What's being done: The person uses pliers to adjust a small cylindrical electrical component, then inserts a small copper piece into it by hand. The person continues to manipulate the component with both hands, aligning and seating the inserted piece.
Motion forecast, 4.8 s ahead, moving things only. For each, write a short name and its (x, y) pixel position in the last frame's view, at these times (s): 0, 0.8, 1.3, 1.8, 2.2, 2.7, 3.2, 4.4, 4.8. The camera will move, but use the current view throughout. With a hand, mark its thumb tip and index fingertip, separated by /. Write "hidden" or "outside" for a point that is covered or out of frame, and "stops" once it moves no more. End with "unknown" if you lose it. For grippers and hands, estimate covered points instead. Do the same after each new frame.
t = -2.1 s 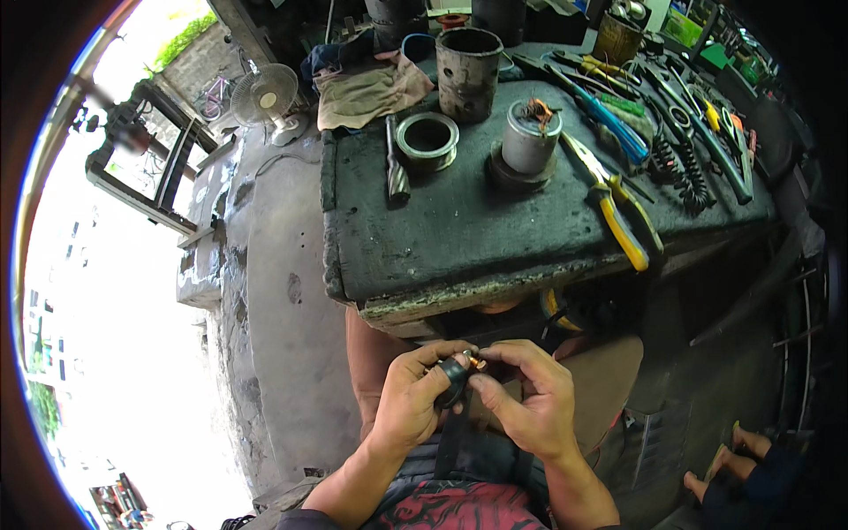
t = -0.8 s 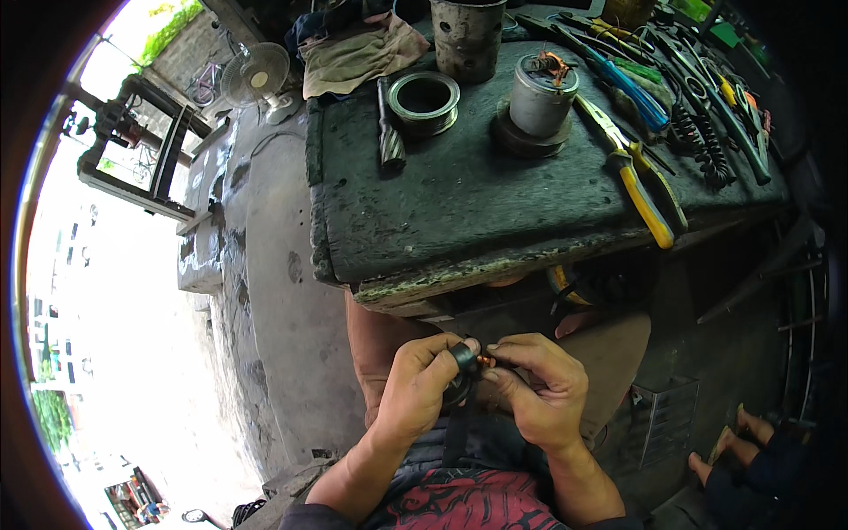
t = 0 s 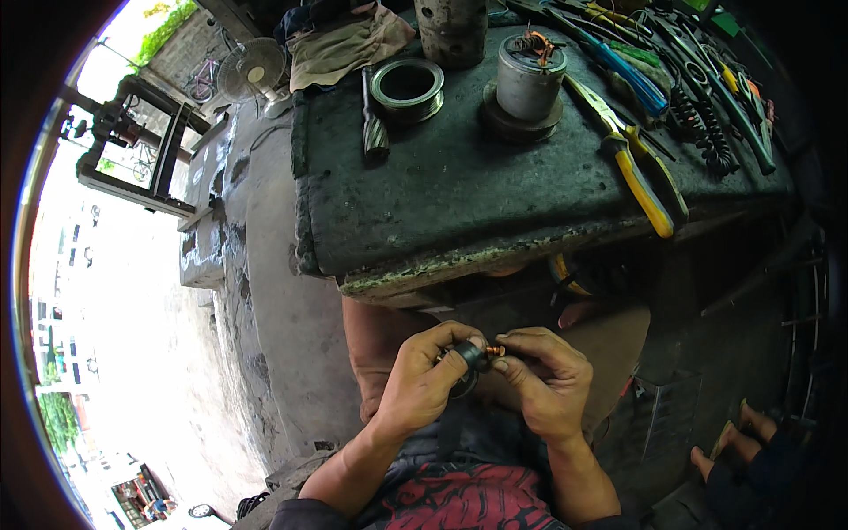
black round solenoid cap: (465, 375) (459, 376) (455, 362) (469, 344) (468, 345) (457, 355) (464, 359) (472, 360) (476, 353)
small copper terminal bolt: (494, 351) (489, 355) (500, 356) (514, 352) (515, 352) (481, 354) (480, 352) (482, 348) (483, 341)
left hand: (473, 343)/(484, 347) (462, 344)/(478, 338) (447, 331)/(464, 332) (445, 329)/(465, 318) (438, 325)/(458, 322) (425, 334)/(453, 331) (437, 340)/(457, 334) (450, 343)/(465, 338) (452, 345)/(467, 338)
right hand: (495, 361)/(501, 341) (494, 366)/(498, 346) (503, 368)/(510, 345) (524, 361)/(521, 340) (520, 363)/(521, 341) (482, 368)/(491, 346) (485, 367)/(494, 349) (491, 361)/(497, 343) (466, 389)/(490, 330)

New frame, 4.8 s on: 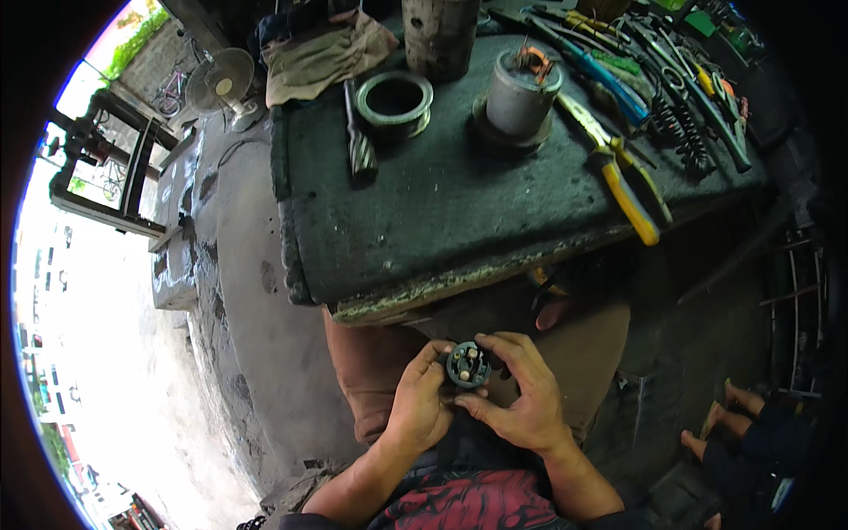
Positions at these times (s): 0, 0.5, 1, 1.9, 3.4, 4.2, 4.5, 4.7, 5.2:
black round solenoid cap: (468, 366) (467, 375) (467, 375) (459, 381) (459, 389) (446, 388) (438, 390) (438, 393) (486, 379)
small copper terminal bolt: (473, 352) (468, 362) (472, 366) (477, 371) (481, 376) (464, 377) (450, 375) (444, 379) hidden
small silver nut: hidden hidden hidden (513, 364) (510, 367) (504, 368) (497, 371) (494, 376) (505, 365)
left hand: (443, 358)/(457, 351) (435, 364)/(446, 356) (452, 369)/(470, 369) (449, 367)/(464, 336) (459, 385)/(454, 362) (444, 384)/(442, 361) (428, 379)/(437, 357) (423, 390)/(435, 352) (484, 384)/(493, 348)
right hand: (463, 402)/(482, 342) (470, 404)/(478, 349) (466, 398)/(467, 357) (519, 368)/(518, 352) (516, 369)/(512, 354) (498, 379)/(507, 348) (488, 384)/(500, 356) (487, 388)/(500, 360) (505, 375)/(512, 353)

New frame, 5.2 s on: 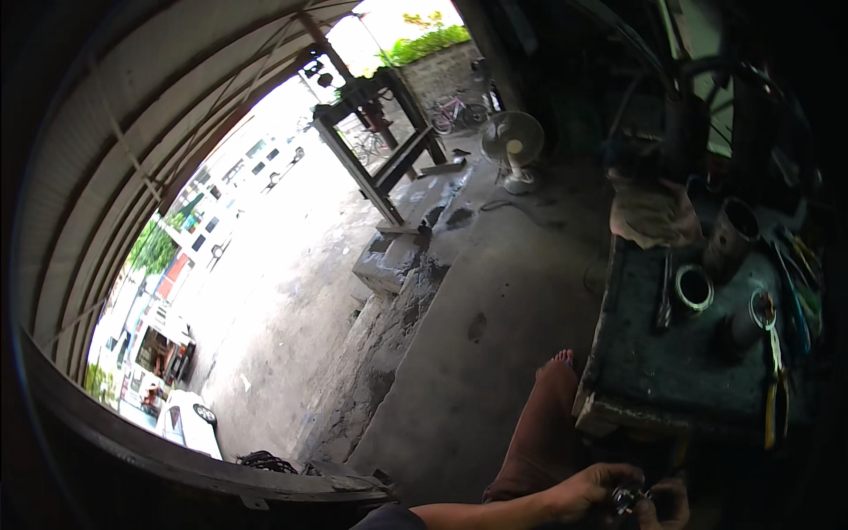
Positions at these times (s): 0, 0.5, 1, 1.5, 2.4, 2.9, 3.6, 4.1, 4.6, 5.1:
black round solenoid cap: (623, 500) (635, 490) hidden hidden (606, 502) (606, 503) (603, 505) (606, 509) (612, 507) (614, 510)
left hand: (620, 502)/(641, 481) (629, 497)/(645, 479) (612, 484)/(636, 467) (610, 483)/(638, 467) (588, 498)/(620, 482) (599, 501)/(620, 484) (596, 505)/(619, 487) (599, 503)/(623, 486) (604, 507)/(621, 488) (610, 504)/(625, 490)
right hand: (639, 501)/(654, 488) (645, 493)/(654, 481) (642, 490)/(651, 476) (647, 485)/(654, 472) (632, 495)/(635, 491) (621, 508)/(630, 497) (619, 517)/(633, 501) (624, 520)/(636, 503) stops

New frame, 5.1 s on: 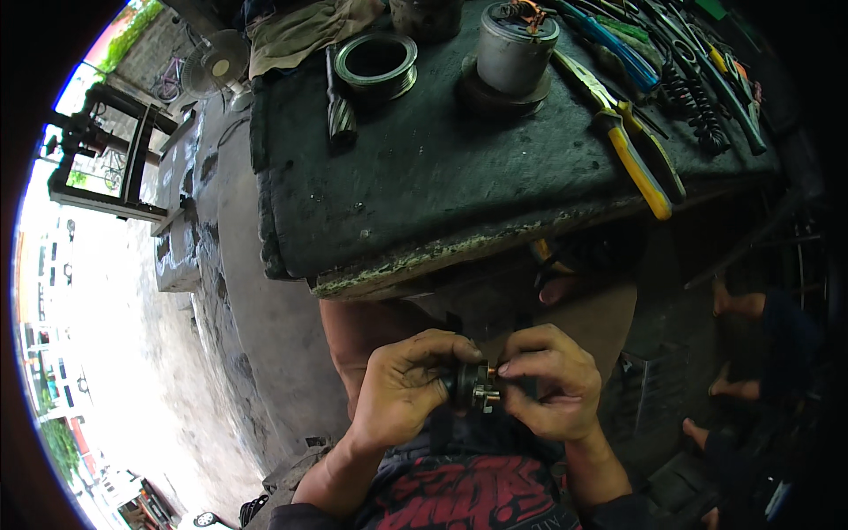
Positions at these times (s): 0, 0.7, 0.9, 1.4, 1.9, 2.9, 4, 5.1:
small silver nut: (500, 370) (507, 372) (505, 371) (505, 373) (507, 374) hidden (509, 384) (513, 381)
left hand: (462, 380)/(469, 355) (465, 385)/(472, 356) (465, 384)/(471, 356) (463, 387)/(470, 359) (462, 388)/(472, 365) (454, 389)/(473, 371) (462, 394)/(477, 374) (469, 391)/(483, 369)

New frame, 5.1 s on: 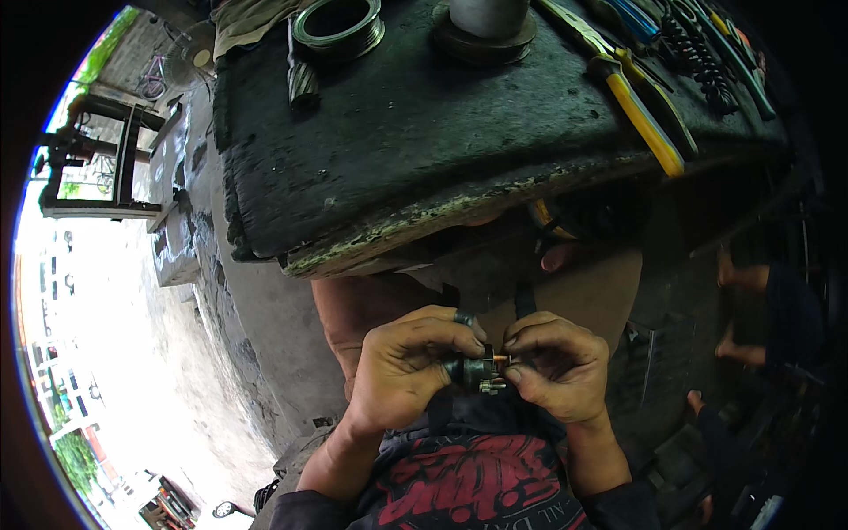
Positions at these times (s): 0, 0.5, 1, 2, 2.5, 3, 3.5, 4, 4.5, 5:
right hand: (508, 378)/(510, 345) (506, 376)/(506, 341) (505, 375)/(505, 343) (507, 375)/(510, 341) (509, 371)/(511, 342) (507, 372)/(509, 339) (505, 373)/(508, 344) (510, 365)/(508, 358) (508, 353)/(504, 347) (502, 373)/(505, 341)

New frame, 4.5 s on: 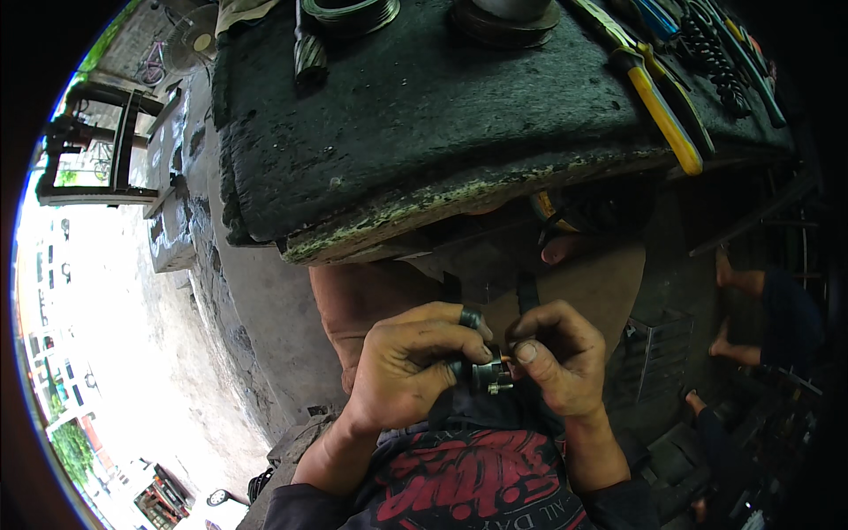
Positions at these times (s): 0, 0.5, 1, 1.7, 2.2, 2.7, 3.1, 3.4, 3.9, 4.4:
black round solenoid cap: (486, 374) (485, 361) (488, 361) (488, 365) (489, 368) (485, 367) (500, 367) (524, 328) (490, 337) (510, 341)
left hand: (463, 369)/(480, 355) (465, 362)/(482, 339) (472, 364)/(486, 338) (476, 366)/(476, 345) (479, 366)/(477, 350) (478, 367)/(476, 349) (462, 371)/(486, 338) (493, 339)/(519, 301) (465, 353)/(495, 313) (481, 344)/(511, 307)
right hand: (516, 347)/(511, 340) (509, 367)/(513, 334) (513, 366)/(517, 330) (513, 369)/(517, 331) (510, 371)/(515, 337) (507, 368)/(512, 334) (529, 370)/(532, 338) (549, 309)/(547, 290) (518, 339)/(517, 304) (533, 337)/(526, 298)

